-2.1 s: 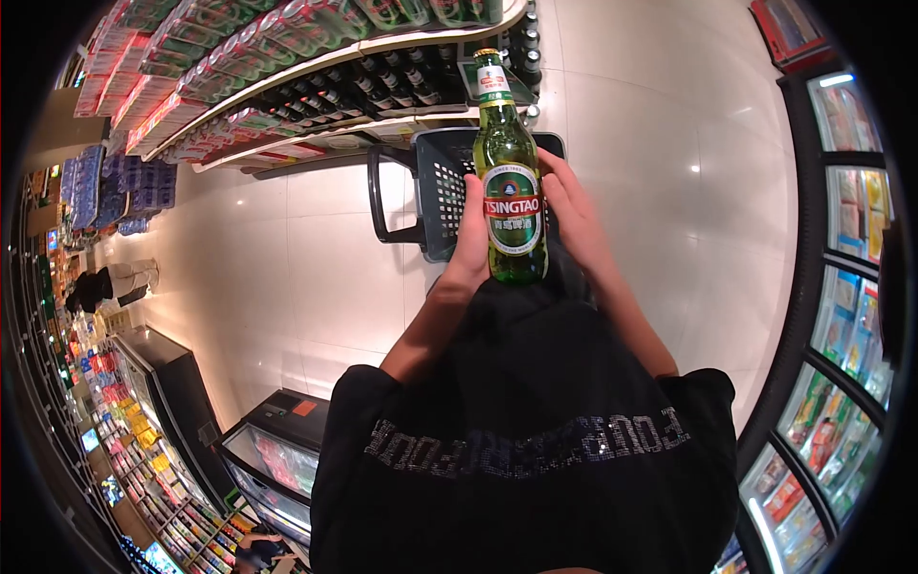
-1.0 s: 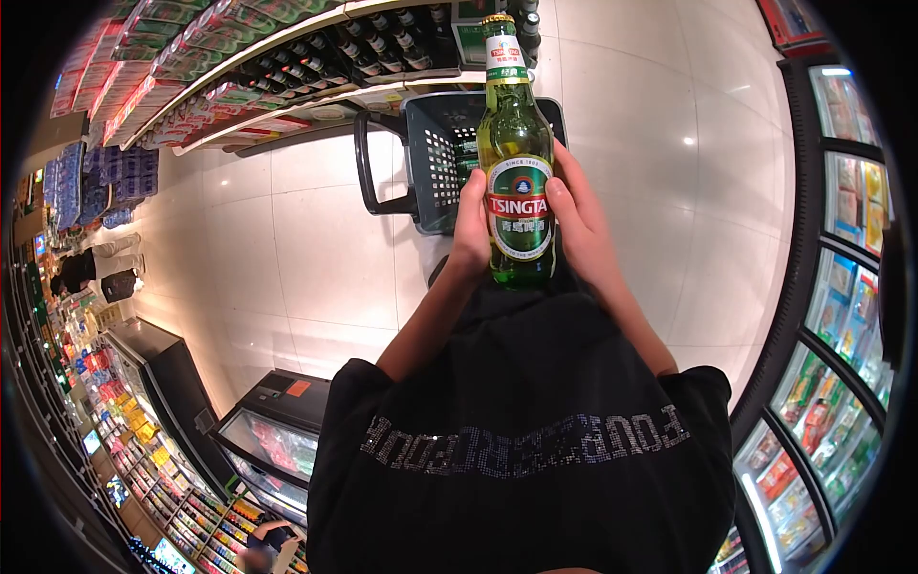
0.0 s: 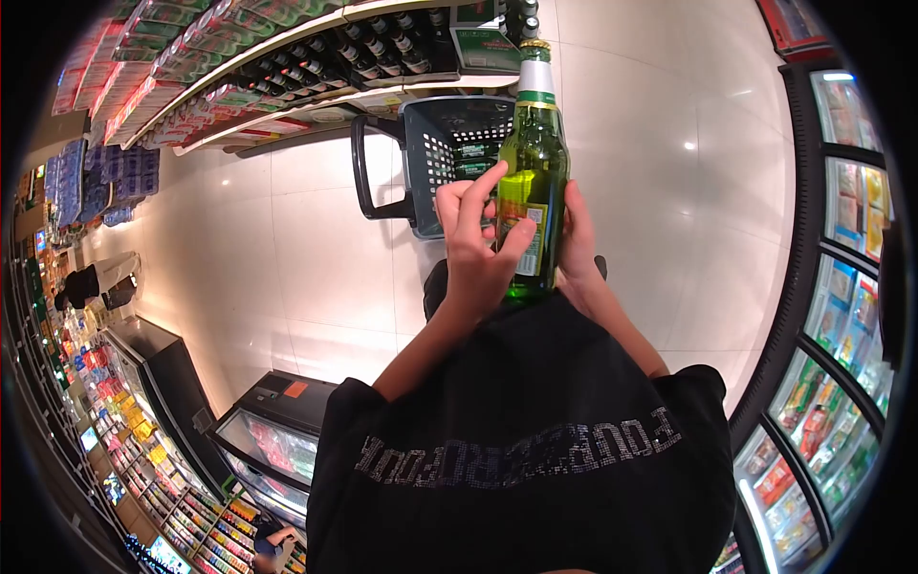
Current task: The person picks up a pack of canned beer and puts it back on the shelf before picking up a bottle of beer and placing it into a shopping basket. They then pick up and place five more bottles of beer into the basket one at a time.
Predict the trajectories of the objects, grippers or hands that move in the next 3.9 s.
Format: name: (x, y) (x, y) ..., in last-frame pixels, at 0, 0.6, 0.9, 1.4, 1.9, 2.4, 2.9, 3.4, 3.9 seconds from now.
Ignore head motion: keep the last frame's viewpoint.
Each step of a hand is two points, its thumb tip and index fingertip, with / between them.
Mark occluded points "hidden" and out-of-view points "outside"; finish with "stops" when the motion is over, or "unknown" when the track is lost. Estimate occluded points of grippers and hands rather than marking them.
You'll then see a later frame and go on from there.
green Tsingtao beer bottle: (532, 194) (541, 195) (543, 203) (531, 208) (528, 212) (532, 209) (528, 208) (501, 197) (495, 224)
left hand: (513, 221)/(497, 170) (520, 207)/(507, 161) (514, 196)/(509, 161) (490, 193)/(498, 168) (476, 191)/(503, 175) (494, 200)/(500, 172) (491, 203)/(500, 175) (449, 194)/(505, 176) (451, 192)/(517, 202)
right hand: (568, 180)/(508, 178) (593, 177)/(510, 190) (592, 179)/(504, 200) (579, 180)/(504, 194) (562, 182)/(500, 194) (577, 182)/(517, 188) (572, 180)/(510, 187) (523, 235)/(536, 178) (545, 250)/(533, 191)

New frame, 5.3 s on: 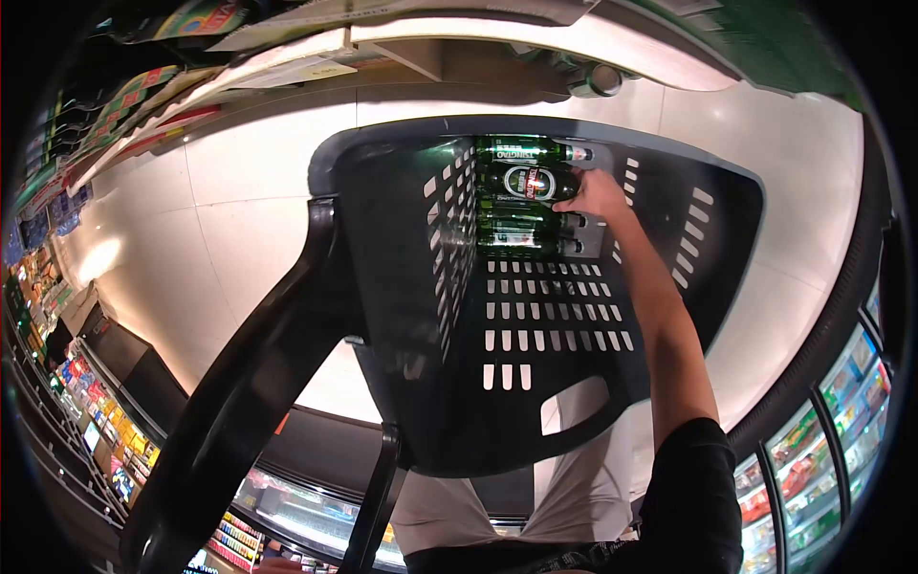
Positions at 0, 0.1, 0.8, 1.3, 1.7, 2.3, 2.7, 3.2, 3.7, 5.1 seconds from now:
green Tsingtao beer bottle: hidden hidden hidden outside outside hidden outside (582, 352) (534, 225) (526, 219)
left hand: outside/(260, 558) outside/(262, 555) outside/(277, 562) outside outside outside outside (518, 349)/(504, 335) (503, 474)/(514, 450) (432, 527)/(441, 519)
right hand: (559, 211)/(575, 173) (555, 205)/(571, 167) (543, 194)/(554, 152) (554, 271)/(565, 258) unknown

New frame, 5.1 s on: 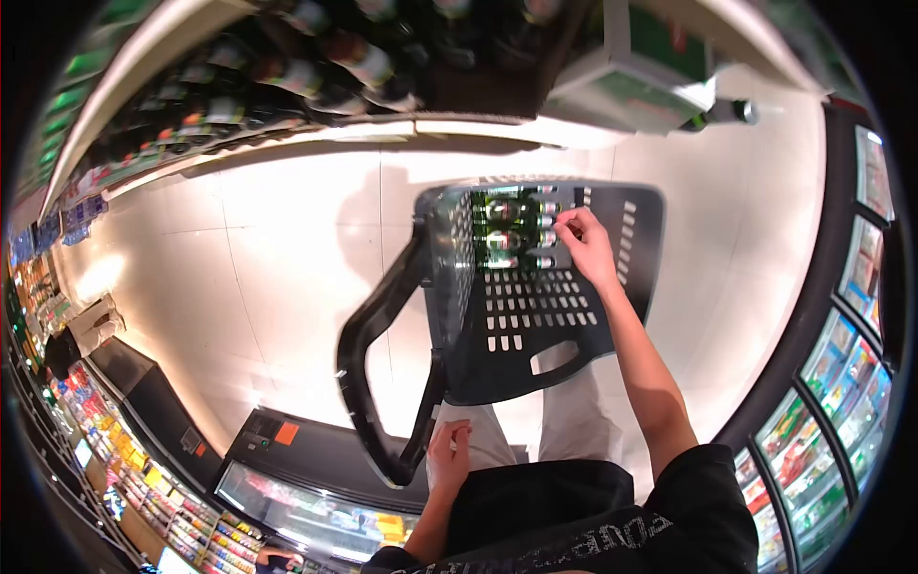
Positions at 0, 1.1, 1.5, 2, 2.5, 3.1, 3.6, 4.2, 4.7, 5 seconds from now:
green Tsingtao beer bottle: (383, 80) (559, 282) (565, 351) (535, 306) (512, 267) stops
left hand: (461, 429)/(467, 424) (479, 406)/(522, 380) (490, 346)/(515, 335) (484, 316)/(482, 314) (463, 436)/(470, 428) (452, 427)/(456, 421) (456, 422)/(461, 419) (430, 433)/(431, 426) (381, 437)/(390, 432) (351, 499)/(361, 496)
right hand: (557, 226)/(563, 222) (715, 317)/(734, 274) (646, 345)/(652, 342) (574, 330)/(577, 312) (541, 275)/(539, 264) (538, 272)/(544, 262) (540, 267)/(559, 252) (506, 182)/(512, 168) (256, 99)/(266, 40) (277, 106)/(304, 73)

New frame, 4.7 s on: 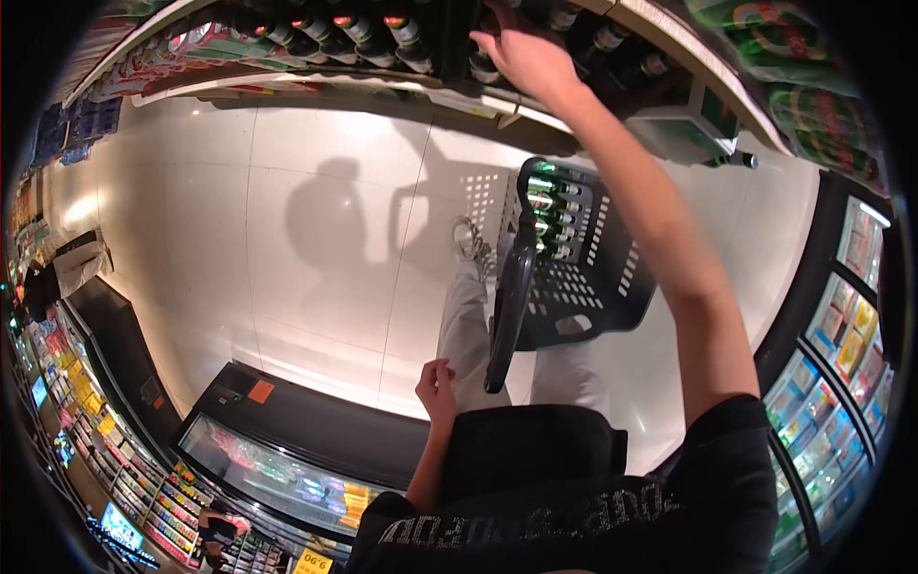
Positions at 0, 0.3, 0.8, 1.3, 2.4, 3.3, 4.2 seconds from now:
green Tsingtao beer bottle: (486, 60) (502, 67) (661, 288) (585, 241) hidden (555, 193) (599, 200)
left hand: (440, 364)/(447, 361) (450, 399)/(458, 397) (577, 285)/(621, 273) (558, 222)/(558, 228) (529, 178)/(529, 177) (535, 177)/(528, 183) (571, 321)/(569, 314)
right hand: (482, 42)/(501, 8) (513, 58)/(533, 48) (704, 315)/(720, 296) (624, 238)/(619, 252) (584, 184)/(580, 191) (580, 186)/(584, 191) (589, 316)/(589, 315)

